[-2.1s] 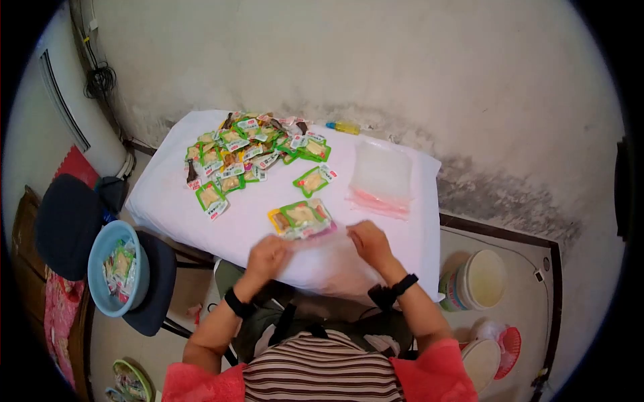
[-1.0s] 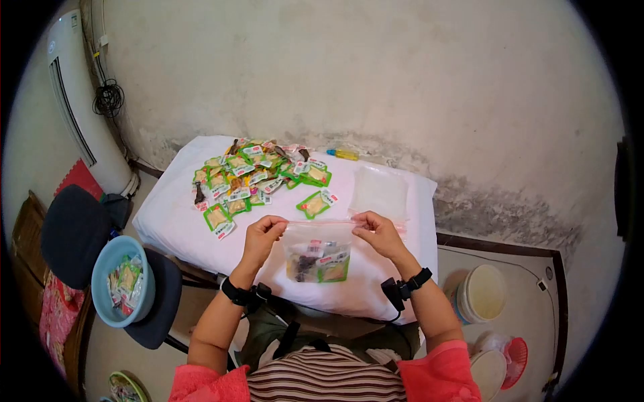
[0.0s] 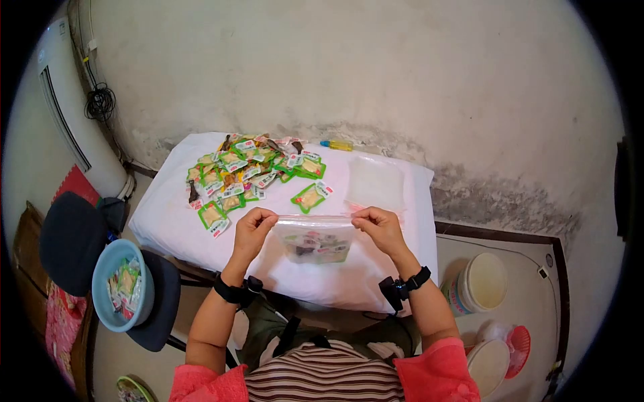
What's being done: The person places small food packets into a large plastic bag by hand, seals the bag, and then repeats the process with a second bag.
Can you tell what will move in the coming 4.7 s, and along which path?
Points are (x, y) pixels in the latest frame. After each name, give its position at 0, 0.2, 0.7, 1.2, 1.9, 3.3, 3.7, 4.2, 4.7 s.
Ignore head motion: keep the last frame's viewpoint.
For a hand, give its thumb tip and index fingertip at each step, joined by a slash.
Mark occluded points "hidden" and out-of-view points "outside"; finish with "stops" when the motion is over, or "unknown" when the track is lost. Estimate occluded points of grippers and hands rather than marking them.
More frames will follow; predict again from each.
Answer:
clear zip bag filled with snack packets: (316, 239) (316, 239) (315, 240) (320, 246) (300, 209) (306, 247) (190, 256) (119, 269) (128, 273)
left hand: (275, 216)/(275, 216) (275, 216)/(275, 215) (274, 217)/(273, 217) (342, 224)/(344, 216) (259, 206)/(259, 201) (293, 270)/(301, 255) (179, 272)/(181, 263) (111, 274)/(113, 269) (120, 279)/(110, 277)
right hand: (354, 220)/(353, 217) (355, 219)/(353, 218) (354, 220)/(355, 222) (353, 219)/(353, 219) (336, 197)/(339, 196) (327, 249)/(327, 248) (298, 229)/(293, 230) (283, 242)/(282, 243) (284, 246)/(282, 247)

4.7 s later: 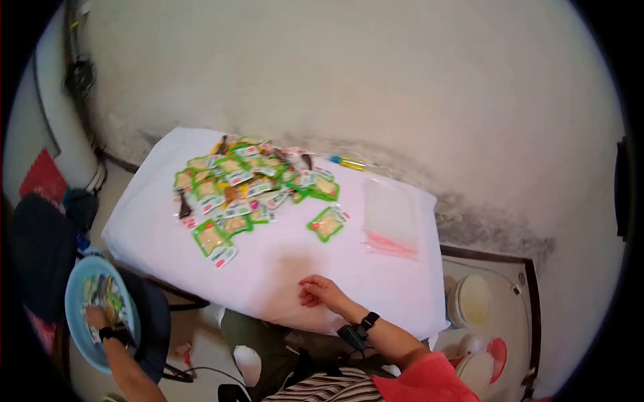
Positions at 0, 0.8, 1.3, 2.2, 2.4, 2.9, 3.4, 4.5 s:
clear plastic zip bag: hidden (400, 211) (400, 212) (320, 256) (320, 254) (316, 250) (311, 256) (292, 268)
dark drumstick snack packet: (307, 161) (307, 161) (307, 161) (307, 161) (307, 161) (307, 161) (308, 161) (389, 264)
green snack packet with white label: (322, 186) (322, 186) (322, 186) (322, 186) (322, 186) (318, 185) (328, 205) (328, 205)
left hand: (94, 300)/(84, 297) (361, 268)/(363, 266) (377, 232)/(371, 230) (319, 289)/(323, 279) (320, 288)/(325, 280) (311, 289)/(314, 282) (308, 295)/(312, 292) (260, 282)/(259, 269)
right hand: (307, 282)/(303, 281) (405, 236)/(405, 235) (390, 240)/(389, 240) (345, 271)/(346, 259) (344, 273)/(345, 257) (322, 197)/(325, 176) (310, 175)/(317, 166) (397, 269)/(396, 253)

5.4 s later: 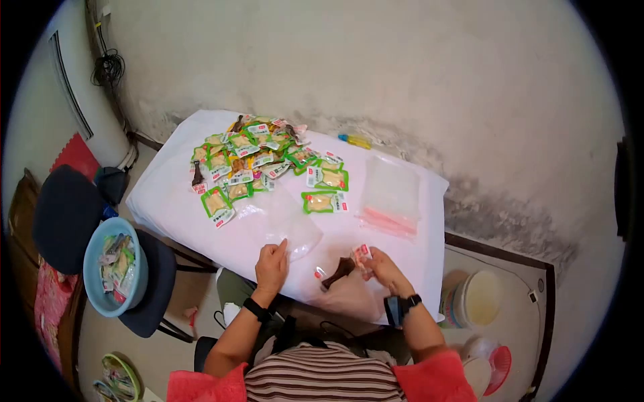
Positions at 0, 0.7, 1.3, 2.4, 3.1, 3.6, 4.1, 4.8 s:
clear plastic zip bag: (290, 225) (283, 226) (285, 236) (293, 226) (304, 223) (293, 234) (286, 226) (292, 234)
dark drumstick snack packet: (341, 269) (322, 269) (310, 242) (303, 228) (321, 210) (304, 219) (299, 212) (299, 212)
left hand: (285, 253)/(286, 240) (285, 244)/(286, 234) (291, 263)/(296, 253) (301, 261)/(308, 246) (310, 236)/(311, 215) (299, 251)/(295, 240) (300, 247)/(292, 228) (256, 187)/(257, 179)
right hand: (359, 259)/(358, 256) (346, 280)/(342, 276) (328, 264)/(321, 259) (325, 254)/(324, 253) (328, 255)/(326, 243) (314, 261)/(310, 244) (318, 247)/(316, 242) (337, 239)/(335, 233)

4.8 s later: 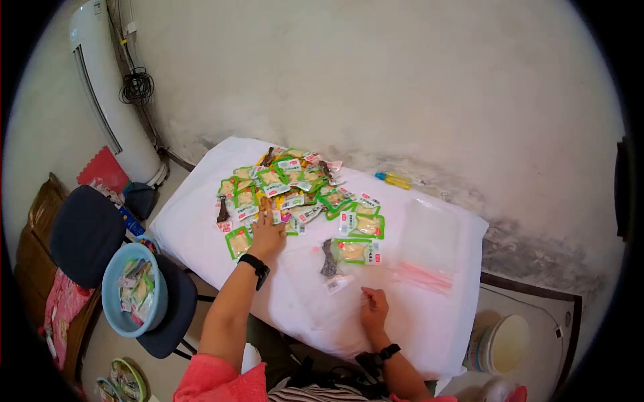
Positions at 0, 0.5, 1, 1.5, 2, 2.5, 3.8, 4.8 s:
yellow snack packet: (267, 209) (261, 232) (371, 313) (347, 343) (328, 318) (306, 292) (300, 277) (300, 277)
light green snack packet: (240, 243) (240, 243) (240, 243) (240, 243) (240, 243) (240, 243) (240, 242) (360, 347)
left hand: (284, 232)/(285, 222) (243, 239)/(249, 229) (339, 350)/(340, 331) (319, 321)/(319, 317) (316, 322)/(318, 317) (314, 327)/(316, 321) (236, 255)/(238, 252) (319, 329)/(316, 315)
right hand: (366, 295)/(365, 289) (360, 308)/(365, 289) (381, 322)/(376, 317) (363, 344)/(358, 339) (343, 322)/(339, 319) (330, 315)/(335, 295) (353, 326)/(341, 322) (368, 351)/(366, 341)

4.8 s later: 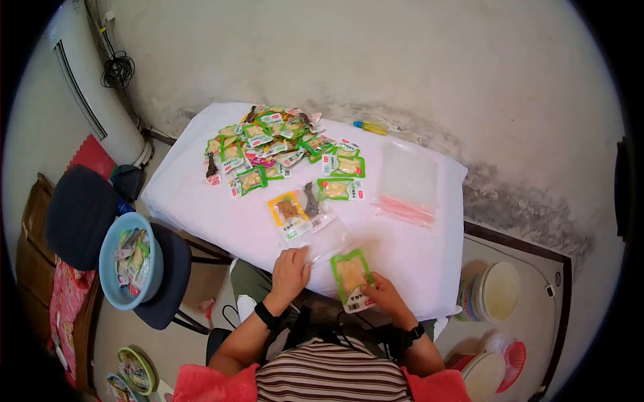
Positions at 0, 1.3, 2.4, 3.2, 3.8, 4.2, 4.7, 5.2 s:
clear plastic zip bag: (307, 223) (293, 217) (299, 217) (304, 219) (304, 216) (302, 215) stops
light green snack packet: (353, 279) (286, 213) stops
dark green snack packet: (249, 181) (249, 181) (254, 176) (354, 256) (312, 223) (313, 210) (306, 199) (305, 199)
left hand: (311, 261)/(307, 247) (303, 257)/(305, 249) (256, 185)/(250, 170) (320, 249)/(318, 235) (315, 243)/(315, 237) stops
right hand: (362, 282)/(359, 274) (306, 229)/(307, 226) (335, 245)/(326, 243) (361, 259)/(356, 252) (322, 229)/(321, 226) (321, 225)/(319, 224) (318, 230)/(320, 218) (322, 222)/(317, 214)

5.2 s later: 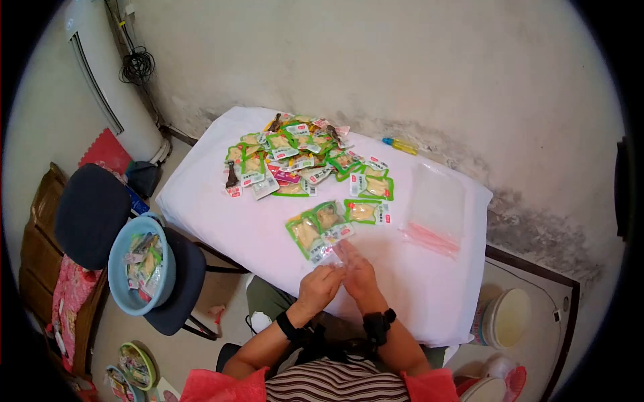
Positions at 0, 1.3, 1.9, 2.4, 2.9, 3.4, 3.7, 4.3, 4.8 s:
pink and white snack packet: (284, 176) (284, 176) (294, 179) (313, 229) (398, 254) (389, 227) stops
white and clear snack packet: (317, 174) (317, 174) (317, 174) (317, 174) (317, 174) (327, 177) (312, 170) (311, 193) (311, 193)
red snack packet: hidden hidden (279, 173) (279, 173) (279, 173) (279, 173) (279, 173) (277, 172) (268, 163)
left hand: (342, 275)/(343, 270) (299, 222)/(298, 205) (281, 200)/(285, 190) (284, 250)/(294, 232) (341, 258)/(345, 247) (323, 188)/(324, 172) (298, 175)/(298, 172) (291, 190)/(289, 186) (273, 177)/(273, 173)
right hand: (347, 249)/(342, 238) (356, 272)/(354, 266) (369, 268)/(369, 266) (352, 275)/(342, 270) (393, 261)/(394, 254) (393, 235)/(397, 226) (396, 235)/(400, 228) (395, 240)/(404, 228) (389, 249)/(400, 234)

